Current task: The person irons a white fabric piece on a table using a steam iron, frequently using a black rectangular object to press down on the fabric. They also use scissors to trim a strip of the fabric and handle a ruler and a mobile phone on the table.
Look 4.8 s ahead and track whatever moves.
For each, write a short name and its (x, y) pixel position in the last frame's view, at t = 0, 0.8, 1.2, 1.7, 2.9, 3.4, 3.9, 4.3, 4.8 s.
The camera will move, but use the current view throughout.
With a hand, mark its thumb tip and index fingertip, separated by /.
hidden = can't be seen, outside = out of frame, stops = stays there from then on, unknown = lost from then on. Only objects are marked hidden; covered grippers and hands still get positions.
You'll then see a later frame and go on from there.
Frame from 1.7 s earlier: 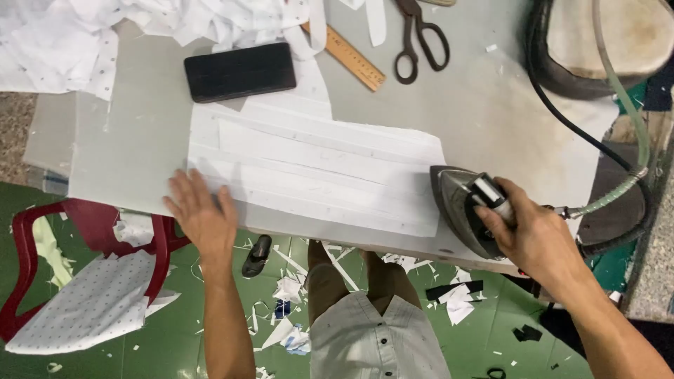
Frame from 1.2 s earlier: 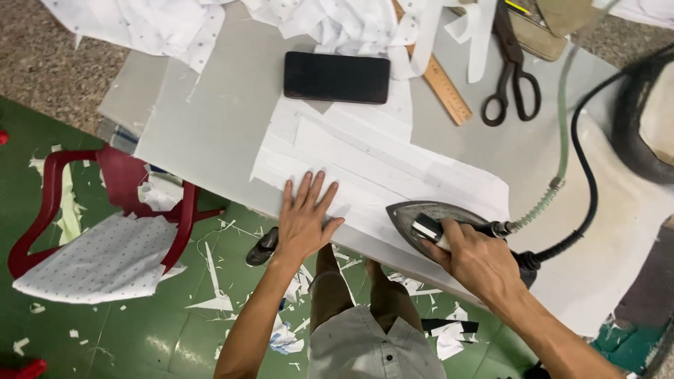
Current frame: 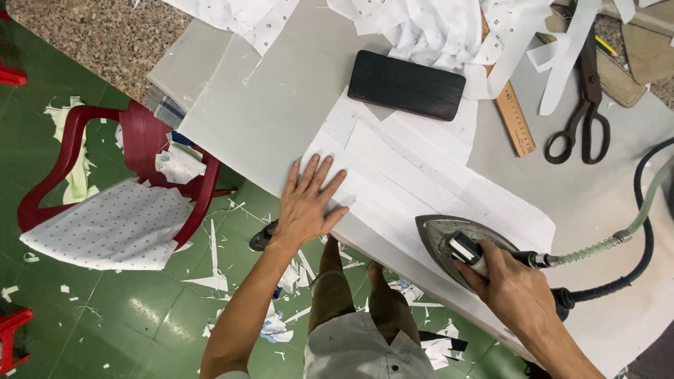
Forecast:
steam iron: (482, 260) (401, 199) (405, 205) (398, 198) (364, 177) (366, 191) (368, 193) (354, 186) (325, 173)
black rectangular pressing block: (406, 85) (406, 85) (406, 85) (406, 85) (362, 84) (296, 273) (453, 261) (451, 248) (454, 248)
left hand: (349, 204)/(345, 169) (271, 158)/(257, 130) (316, 193)/(313, 155) (319, 188)/(319, 154) (351, 118)/(366, 74) (304, 283)/(286, 259) (478, 284)/(480, 269) (471, 270)/(457, 267) (474, 268)/(477, 254)
right hand: (461, 266)/(482, 243) (380, 214)/(400, 181) (460, 262)/(430, 229) (377, 215)/(395, 182) (332, 184)/(344, 153) (338, 184)/(350, 160) (333, 180)/(358, 172) (321, 181)/(350, 164) (291, 165)/(316, 148)

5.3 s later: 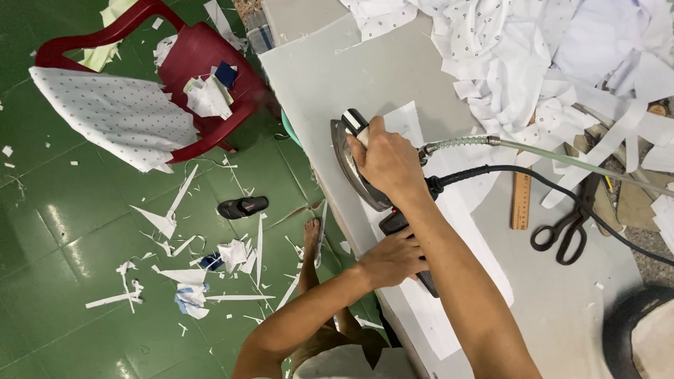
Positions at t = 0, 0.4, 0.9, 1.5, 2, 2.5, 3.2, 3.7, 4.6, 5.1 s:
steam iron: (372, 163) (367, 158) (359, 143) (362, 155) (361, 151) (361, 153) (361, 152) (367, 152) (448, 208) (412, 206)
black rectangular pressing block: (413, 254) (414, 252) (412, 248) (412, 252) (412, 251) (413, 252) (413, 252) (415, 259) (365, 130) (369, 133)
left hand: (420, 282)/(442, 263) (430, 288)/(442, 256) (430, 272)/(440, 243) (426, 268)/(434, 245) (427, 267)/(435, 245) (428, 268)/(437, 246) (428, 269)/(440, 244) (416, 276)/(425, 260) (360, 139)/(369, 123) (362, 143)/(367, 128)
right hand: (351, 139)/(372, 142) (349, 139)/(371, 139) (338, 121)/(364, 122) (340, 137)/(366, 138) (338, 130)/(366, 135) (340, 132)/(367, 135) (341, 131)/(367, 134) (344, 133)/(367, 138) (438, 200)/(459, 192) (387, 193)/(406, 186)

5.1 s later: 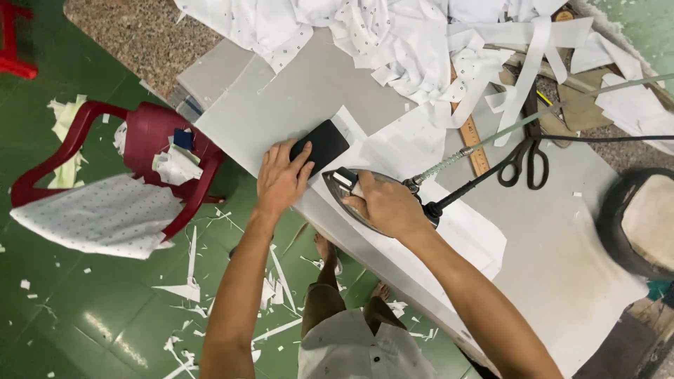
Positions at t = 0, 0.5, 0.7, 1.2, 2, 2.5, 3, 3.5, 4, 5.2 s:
steam iron: (374, 200) (396, 219) (397, 219) (396, 218) (395, 218) (396, 216) (430, 248) (459, 279) (460, 279) (481, 297)
black rectangular pressing block: (312, 153) (314, 153) (314, 152) (262, 113) (261, 112) (296, 152) (339, 180) (364, 203) (364, 202) (381, 216)
left hand: (312, 162)/(312, 146) (310, 155)/(312, 147) (318, 165)/(314, 144) (270, 130)/(259, 100) (275, 131)/(258, 99) (302, 173)/(321, 147) (330, 201)/(365, 177) (355, 224)/(388, 202) (355, 222)/(387, 199) (382, 233)/(408, 216)
right hand: (347, 198)/(363, 184) (373, 213)/(391, 210) (373, 214)/(391, 208) (368, 219)/(392, 205) (368, 217)/(391, 207) (370, 215)/(386, 199) (405, 242)/(423, 238) (437, 272)/(453, 266) (435, 273)/(454, 267) (457, 293)/(475, 285)

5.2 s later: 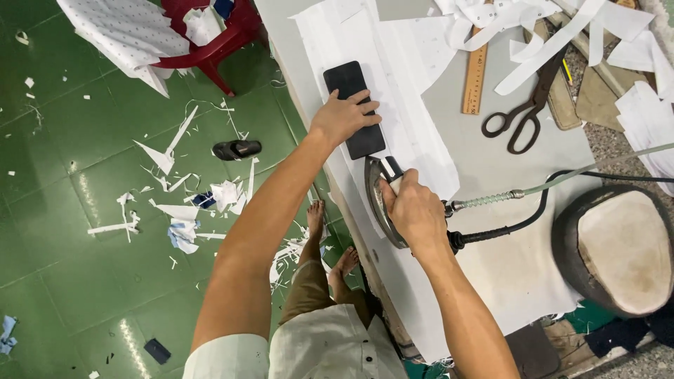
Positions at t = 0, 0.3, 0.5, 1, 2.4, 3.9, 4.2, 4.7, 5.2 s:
steam iron: (402, 203) (403, 203) (403, 202) (401, 203) (487, 273) (357, 98) (357, 99) (355, 89) (347, 82)
black rectangular pressing block: (354, 109) (354, 110) (354, 110) (354, 111) (392, 203) (399, 202) (400, 206) (400, 206) (390, 202)
left hand: (346, 127)/(379, 123) (344, 126)/(379, 121) (345, 127)/(379, 122) (346, 126)/(378, 122) (380, 219)/(415, 214) (397, 223)/(424, 211) (396, 227)/(423, 217) (389, 215)/(416, 218) (389, 213)/(417, 214)
right hand: (381, 185)/(403, 194) (382, 184)/(404, 193) (382, 184)/(403, 193) (383, 184)/(404, 195) (488, 252)/(508, 247) (365, 134)/(372, 84) (370, 134)/(373, 88) (346, 60)/(362, 55) (331, 58)/(355, 70)

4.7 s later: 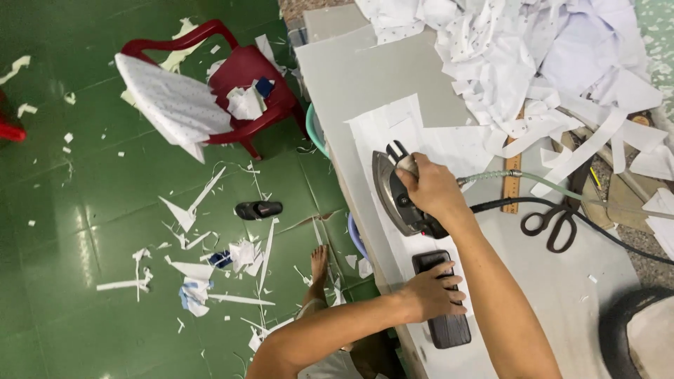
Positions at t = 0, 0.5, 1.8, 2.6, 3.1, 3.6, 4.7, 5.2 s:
steam iron: (405, 193) (399, 187) (375, 124) (371, 119) (369, 113) (369, 115) (370, 102) (467, 131)
black rectangular pressing block: (441, 299) (432, 295) (406, 228) (405, 225) (405, 232) (406, 232) (405, 234) (392, 112)
left hand: (431, 308)/(459, 313) (432, 307)/(461, 310) (398, 234)/(429, 236) (404, 233)/(430, 234) (413, 258)/(433, 241) (411, 261)/(434, 241) (354, 273)/(427, 233) (391, 126)/(402, 115)
right hand: (400, 170)/(411, 162) (386, 167)/(406, 177) (359, 101)/(380, 109) (356, 94)/(379, 101) (355, 90)/(374, 99) (353, 94)/(375, 100) (350, 82)/(372, 87) (444, 122)/(473, 123)

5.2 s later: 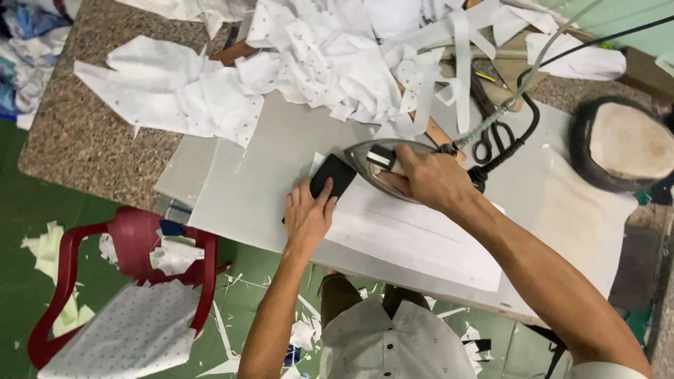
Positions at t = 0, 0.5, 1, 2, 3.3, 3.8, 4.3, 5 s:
steam iron: (405, 168) (403, 231) (464, 259) (457, 266) (457, 264) (457, 260) (507, 278) (502, 273)
black rectangular pressing block: (323, 186) (329, 186) (332, 192) (325, 212) (300, 207) (346, 229) (389, 240) (369, 230)
left hand: (335, 197)/(332, 180) (339, 198)/(331, 176) (345, 207)/(332, 181) (315, 232)/(340, 198) (298, 229)/(315, 191) (343, 246)/(361, 212) (387, 256)/(404, 225) (366, 248)/(383, 216)
right hand: (384, 180)/(401, 156) (376, 246)/(387, 228) (436, 265)/(448, 254) (433, 265)/(443, 248) (487, 283)/(477, 263) (432, 264)/(438, 244) (486, 280)/(493, 252) (485, 286)/(484, 255)

